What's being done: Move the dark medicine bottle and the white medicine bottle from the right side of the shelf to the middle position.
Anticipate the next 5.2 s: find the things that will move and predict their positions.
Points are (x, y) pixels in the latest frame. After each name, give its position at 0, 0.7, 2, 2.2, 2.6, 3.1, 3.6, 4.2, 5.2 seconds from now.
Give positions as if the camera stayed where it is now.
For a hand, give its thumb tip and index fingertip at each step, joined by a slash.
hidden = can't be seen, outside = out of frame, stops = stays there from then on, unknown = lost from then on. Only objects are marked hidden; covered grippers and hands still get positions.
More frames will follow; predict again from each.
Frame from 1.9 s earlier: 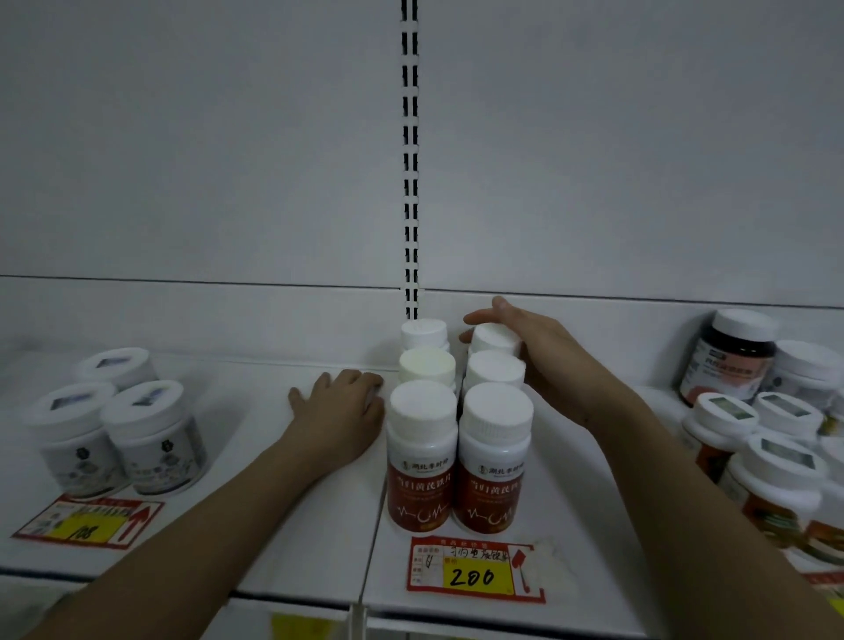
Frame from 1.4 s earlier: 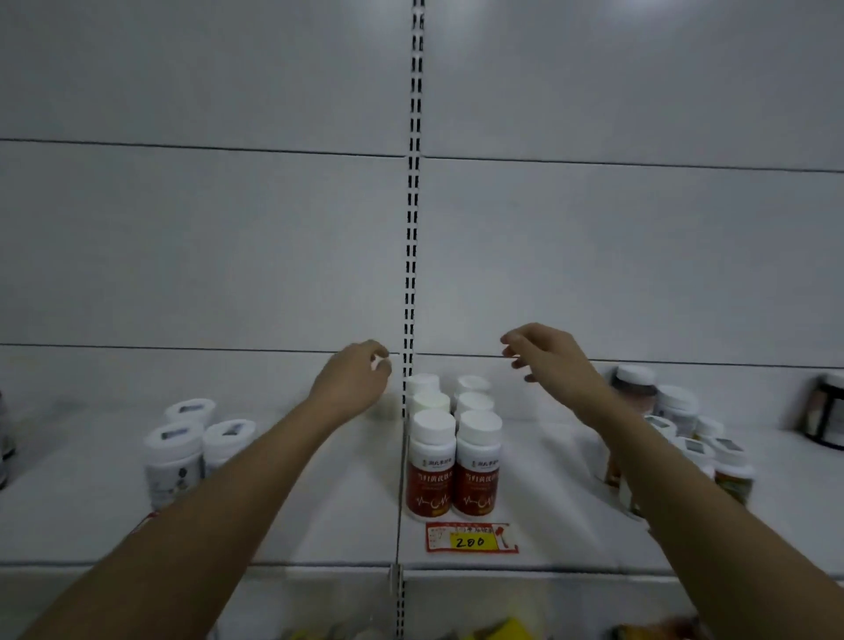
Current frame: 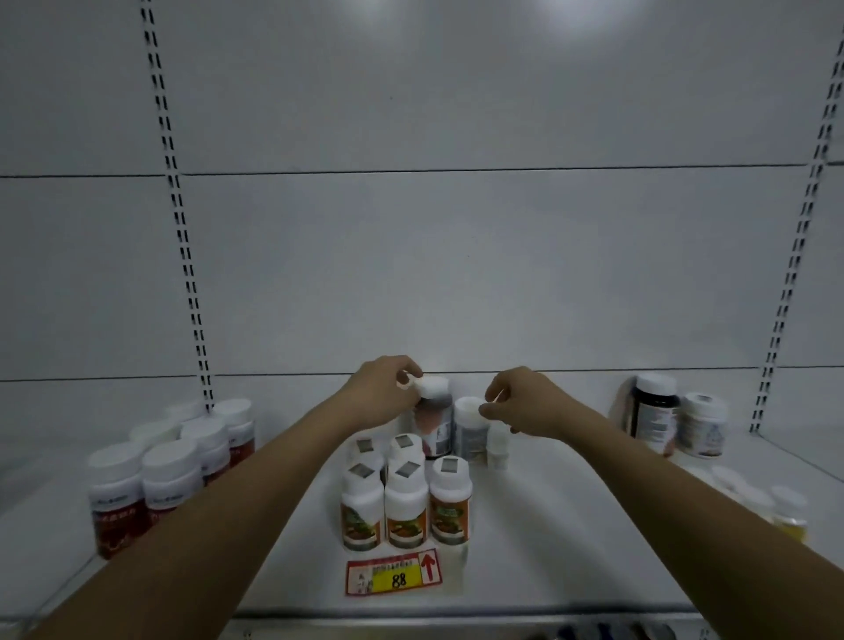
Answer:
dark bottle with pink label: (433, 416) (432, 418) (54, 532) outside outside outside outside outside outside
white bottle with blue logo: (471, 428) (470, 427) (191, 551) outside outside outside outside outside outside
left hand: (417, 390)/(421, 374) (439, 399)/(435, 377) (33, 461)/(39, 424) outside outside outside outside outside outside
right hand: (478, 407)/(486, 401) (455, 417)/(465, 397) (243, 477)/(177, 449) (15, 510)/outside outside outside outside outside outside

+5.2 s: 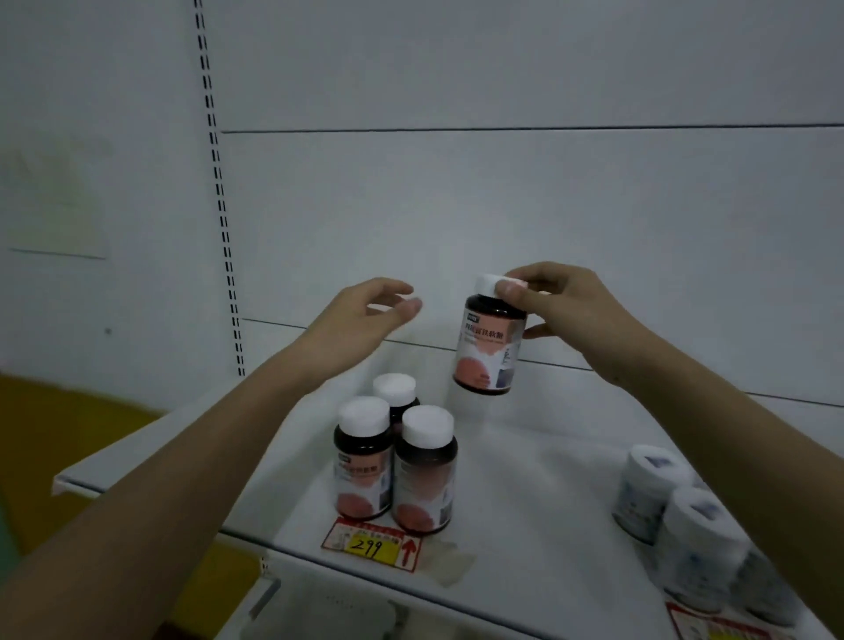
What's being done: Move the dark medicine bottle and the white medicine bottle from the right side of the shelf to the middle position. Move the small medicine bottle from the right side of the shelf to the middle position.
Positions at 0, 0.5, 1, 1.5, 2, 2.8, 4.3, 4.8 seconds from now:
dark bottle with pink label: (491, 335) (446, 397) (449, 405) (449, 423) stops
left hand: (420, 298)/(418, 288) (350, 427)/(356, 418) (348, 434)/(358, 419) (360, 341)/(367, 337) outside unknown
right hand: (502, 283)/(501, 283) (448, 387)/(443, 373) (445, 402)/(446, 385) (501, 365)/(494, 366) outside unknown

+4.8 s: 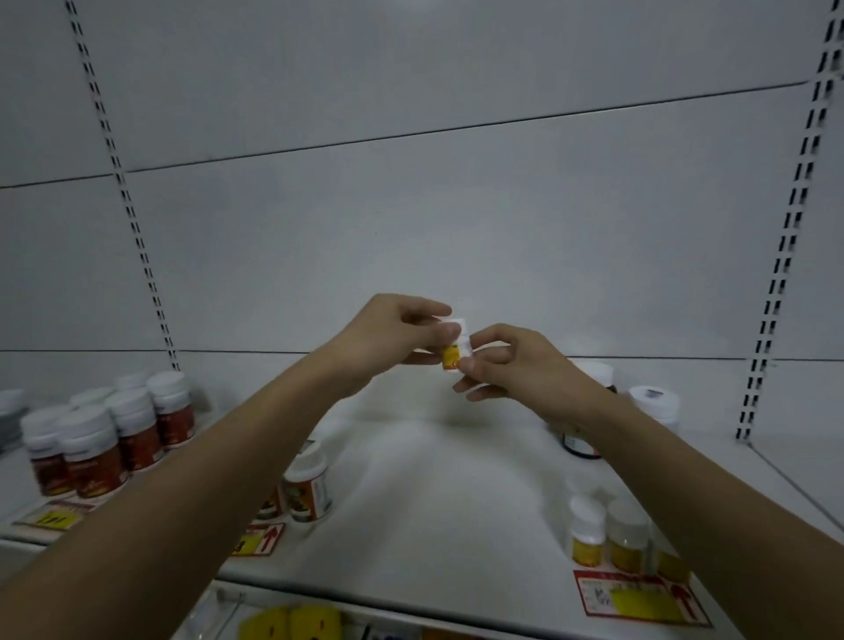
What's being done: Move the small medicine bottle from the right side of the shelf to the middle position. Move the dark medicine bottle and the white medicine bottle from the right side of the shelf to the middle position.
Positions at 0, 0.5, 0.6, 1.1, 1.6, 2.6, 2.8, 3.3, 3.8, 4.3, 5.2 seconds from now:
small bottle with yellow label: (455, 344) (531, 354) (557, 363) (670, 478) (670, 500) (655, 499) (655, 499) (655, 499) (655, 499) hidden hidden
dark bottle with pink label: (589, 406) (589, 406) (589, 406) (589, 406) (589, 406) (589, 409) (588, 408) (580, 387) (155, 364) outside outside
white bottle with blue logo: (654, 410) (654, 410) (654, 410) (654, 410) (654, 410) (653, 425) (649, 424) (629, 400) (210, 381) outside outside
left hand: (453, 330)/(452, 317) (522, 377)/(522, 338) (551, 384)/(550, 345) (533, 483)/(521, 457) (530, 484)/(520, 459) (618, 381)/(579, 357) (616, 386)/(583, 369) (592, 356)/(570, 338) (118, 306)/(143, 289) outside outside
right hand: (458, 360)/(461, 350) (547, 342)/(537, 332) (569, 342)/(559, 335) (673, 462)/(665, 438) (671, 487)/(660, 466) (641, 404)/(639, 380) (636, 414)/(639, 387) (615, 388)/(617, 372) (255, 324)/(249, 309) outside outside/(8, 336)

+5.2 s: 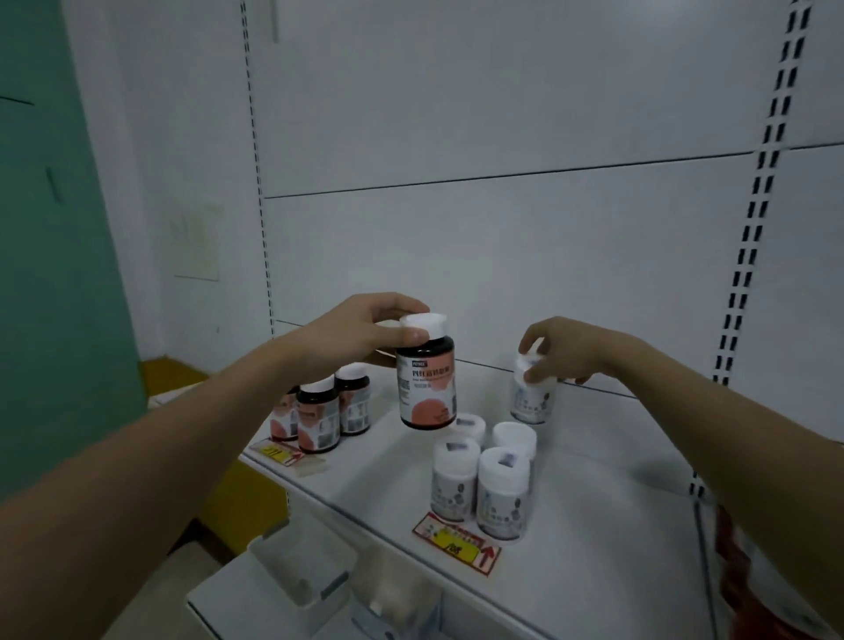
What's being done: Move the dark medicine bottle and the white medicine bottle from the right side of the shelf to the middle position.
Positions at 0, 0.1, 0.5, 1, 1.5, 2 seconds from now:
dark bottle with pink label: (426, 372) (422, 360) (380, 331) (303, 288) (305, 296) (318, 336)
white bottle with blue logo: (533, 389) (525, 397) (499, 416) (402, 383) hidden hidden
left hand: (423, 332)/(432, 314) (422, 326)/(431, 310) (402, 305)/(414, 292) (325, 263)/(345, 251) (329, 317)/(346, 277) (327, 356)/(335, 348)
right hand: (524, 375)/(521, 354) (520, 388)/(518, 367) (513, 410)/(512, 405) (344, 301)/(357, 277) (335, 268)/(353, 260) (336, 322)/(355, 330)

